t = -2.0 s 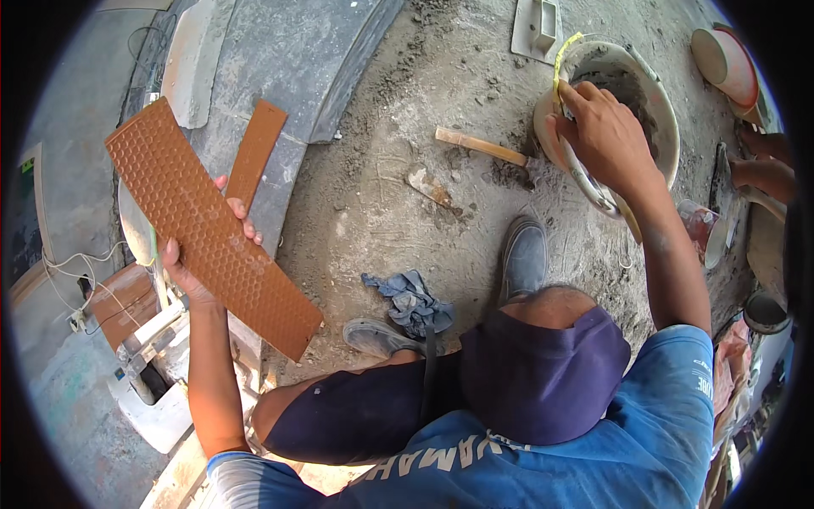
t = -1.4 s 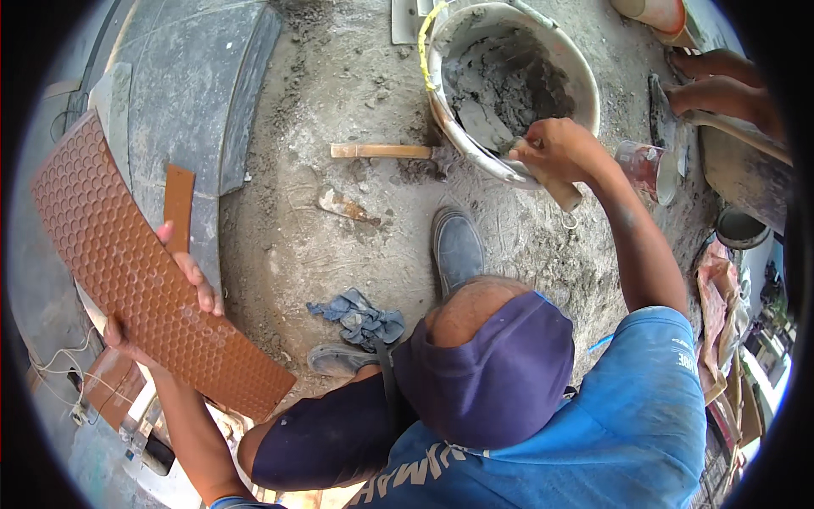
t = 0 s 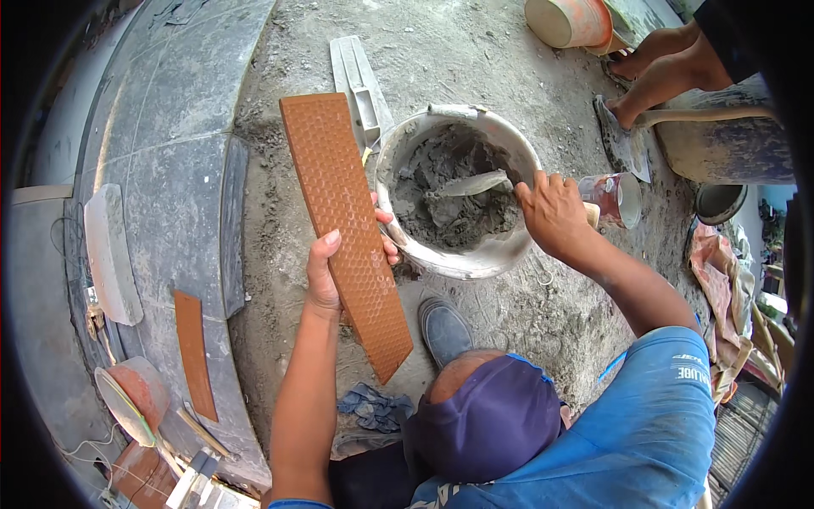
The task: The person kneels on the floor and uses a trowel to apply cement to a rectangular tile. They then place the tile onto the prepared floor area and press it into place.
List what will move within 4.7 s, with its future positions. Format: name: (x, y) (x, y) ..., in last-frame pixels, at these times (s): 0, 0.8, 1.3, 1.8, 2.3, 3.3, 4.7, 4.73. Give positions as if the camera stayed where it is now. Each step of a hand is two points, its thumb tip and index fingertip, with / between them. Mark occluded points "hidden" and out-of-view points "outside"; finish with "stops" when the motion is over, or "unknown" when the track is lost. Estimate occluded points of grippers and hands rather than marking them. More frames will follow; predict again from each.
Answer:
long brown tile with honeycomb back: (346, 232) (357, 245) (359, 249) (337, 252) (375, 324) (345, 346) (342, 337) (341, 339)
wooden-handled cement trowel: (490, 183) (502, 191) (492, 238) (526, 194) (494, 183) (383, 237) (370, 233) (376, 234)
left hand: (335, 233)/(372, 200) (322, 236)/(370, 207) (332, 239)/(379, 212) (286, 236)/(355, 203) (311, 300)/(414, 257) (290, 335)/(376, 280) (282, 326)/(330, 275) (278, 328)/(331, 270)
right hand: (526, 202)/(529, 199) (540, 221)/(541, 215) (526, 267)/(535, 259) (556, 260)/(551, 250) (475, 180)/(480, 150) (487, 272)/(500, 295) (412, 248)/(400, 220) (420, 251)/(408, 222)

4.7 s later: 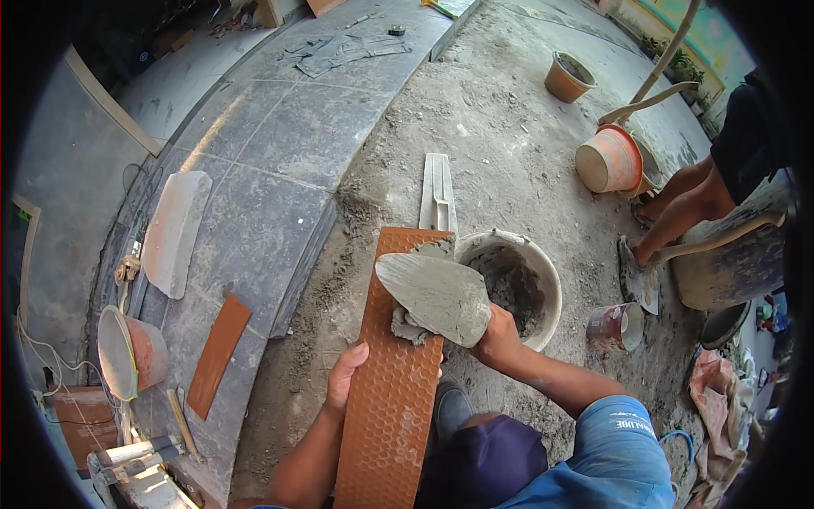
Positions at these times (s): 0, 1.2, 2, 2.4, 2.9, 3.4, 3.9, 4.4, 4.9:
long brown tile with honeycomb back: (394, 369) (416, 332) (388, 343) (353, 358) (414, 325) (420, 324) (386, 318) (345, 319) (425, 320)
wooden-handled cement trowel: (445, 302) (500, 322) (444, 265) (458, 318) (523, 296) (495, 328) (486, 293) (498, 311) (507, 311)
left hand: (356, 341)/(399, 321) (385, 290)/(434, 294) (322, 271)/(380, 257) (280, 294)/(331, 273) (381, 282)/(412, 278) (394, 280)/(424, 279) (326, 235)/(368, 221) (287, 262)/(321, 246) (402, 280)/(426, 278)
right hand: (461, 331)/(460, 306) (518, 346)/(526, 350) (457, 297)/(462, 275) (478, 323)/(473, 300) (538, 317)/(549, 329) (512, 344)/(512, 358) (494, 334)/(496, 315) (535, 337)/(545, 326) (531, 333)/(541, 335)

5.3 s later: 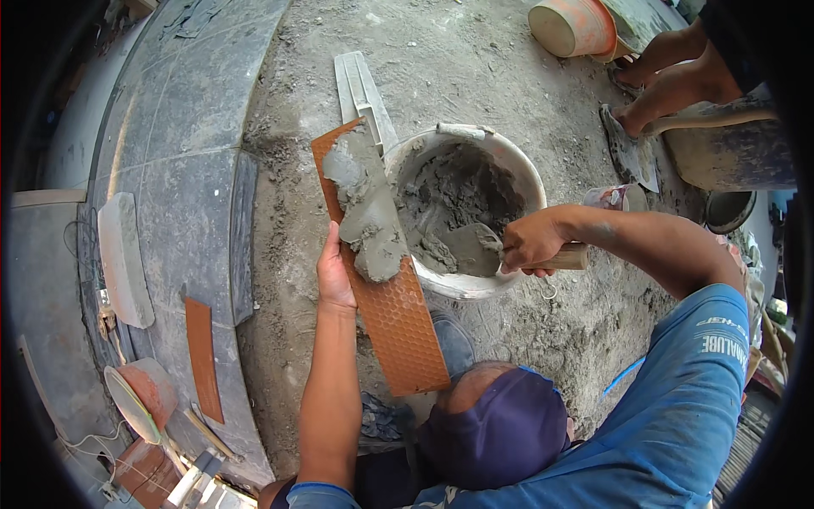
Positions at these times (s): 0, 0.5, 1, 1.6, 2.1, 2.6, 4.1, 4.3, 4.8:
long brown tile with honeycomb back: (379, 258) (322, 261) (273, 336) (354, 257) (378, 256) (369, 257) (373, 248) (376, 247) (378, 251)
wooden-handled cement trowel: (483, 247) (482, 232) (398, 261) (503, 188) (474, 225) (493, 245) (483, 186) (473, 201) (465, 251)
left hand: (330, 222)/(364, 206) (249, 221)/(280, 192) (170, 288)/(199, 245) (296, 224)/(328, 206) (326, 221)/(360, 205) (311, 216)/(344, 196) (321, 216)/(354, 199) (327, 216)/(362, 202) (329, 219)/(359, 203)
right hand: (504, 271)/(523, 274) (532, 302)/(523, 291) (423, 257)/(407, 232) (529, 223)/(538, 223) (500, 258)/(518, 263) (543, 281)/(534, 286) (505, 225)/(518, 222) (495, 241)/(506, 242) (484, 276)/(487, 287)

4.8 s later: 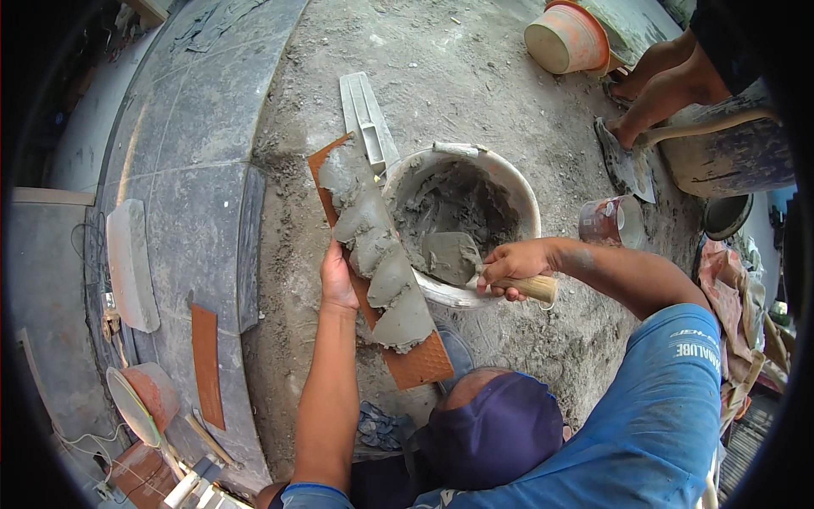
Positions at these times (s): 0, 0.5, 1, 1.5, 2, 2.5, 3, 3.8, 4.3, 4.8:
long brown tile with honeycomb back: (380, 262) (307, 267) (272, 294) (362, 253) (375, 251) (300, 265) (296, 273) (340, 236) (334, 240) (282, 283)
wooden-handled cement trowel: (463, 262) (458, 282) (466, 281) (477, 204) (464, 258) (450, 276) (454, 285) (501, 251) (517, 235) (499, 203)
left hand: (334, 230)/(363, 216) (220, 212)/(251, 182) (187, 252)/(207, 223) (313, 223)/(340, 205) (331, 219)/(359, 204) (222, 217)/(245, 190) (217, 228)/(237, 206) (273, 196)/(295, 180) (268, 198)/(290, 179) (210, 280)/(224, 228)
right hand: (481, 285)/(484, 296) (485, 332)/(467, 299) (499, 269)/(489, 251) (498, 238)/(513, 244) (482, 283)/(492, 289) (498, 328)/(487, 303) (499, 308)/(487, 292) (574, 304)/(553, 299) (600, 301)/(566, 313) (547, 281)/(551, 259)

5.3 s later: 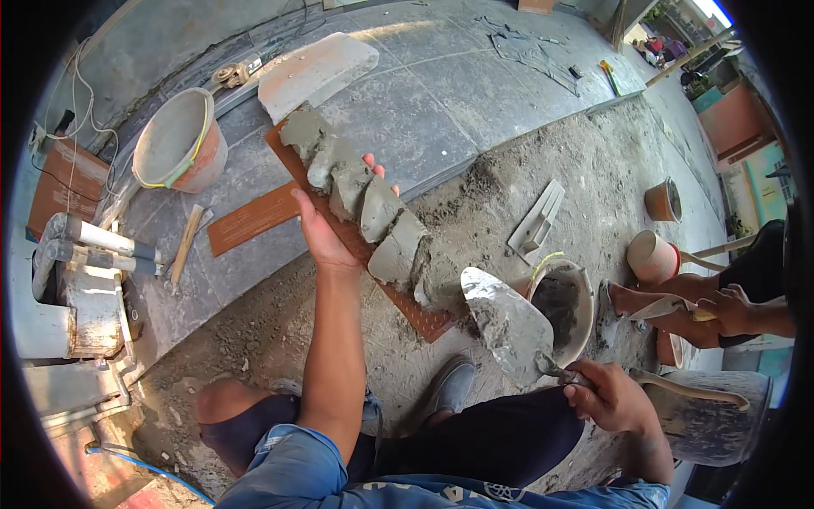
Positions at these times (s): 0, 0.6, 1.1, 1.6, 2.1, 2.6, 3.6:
long brown tile with honeycomb back: (366, 219) (279, 221) (277, 216) (287, 218) (288, 216) (296, 214) (300, 224)
wooden-handled cement trowel: (516, 333) (428, 296) (397, 269) (378, 275) (361, 262) (345, 226) (370, 225)
left hand: (294, 187)/(346, 153) (211, 224)/(252, 174) (218, 215)/(263, 167) (232, 212)/(284, 167) (242, 209)/(288, 168) (250, 208)/(293, 171) (247, 215)/(291, 180)
right hand: (569, 386)/(569, 375) (512, 360)/(535, 343) (469, 321)/(499, 306) (434, 317)/(468, 323) (424, 294)/(463, 311) (407, 257)/(446, 279) (440, 322)/(460, 289)

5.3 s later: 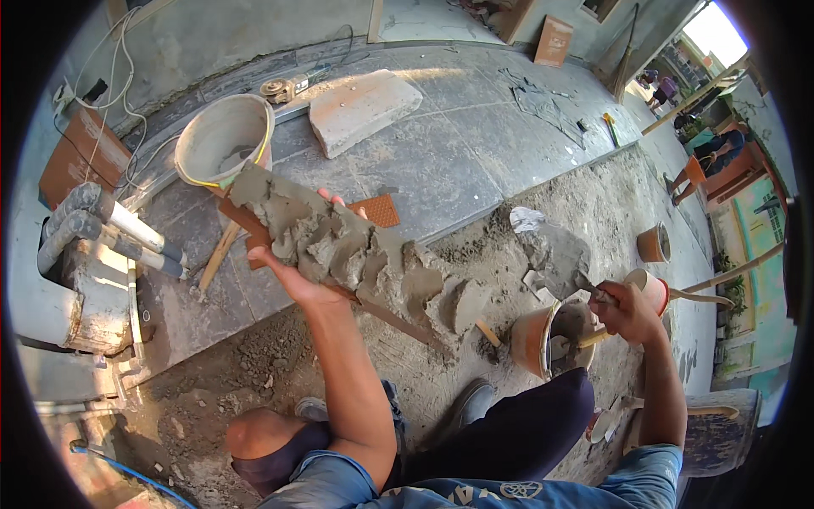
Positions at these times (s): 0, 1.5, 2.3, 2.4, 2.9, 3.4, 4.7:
long brown tile with honeycomb back: (343, 255) (401, 250) (394, 247) (389, 249) (387, 252) (389, 247) (418, 256)
wooden-handled cement trowel: (560, 258) (444, 240) (423, 237) (432, 248) (462, 259) (499, 279) (405, 138)
left hand: (247, 256)/(297, 192) (350, 227)/(388, 197) (344, 230)/(381, 200) (340, 231)/(376, 200) (326, 232)/(367, 200) (322, 227)/(367, 198) (358, 228)/(428, 212)
right hand: (592, 309)/(592, 306) (492, 252)/(522, 269) (473, 246)/(510, 264) (485, 255)/(524, 271) (534, 290)/(561, 282) (571, 283)/(587, 270) (470, 126)/(482, 111)

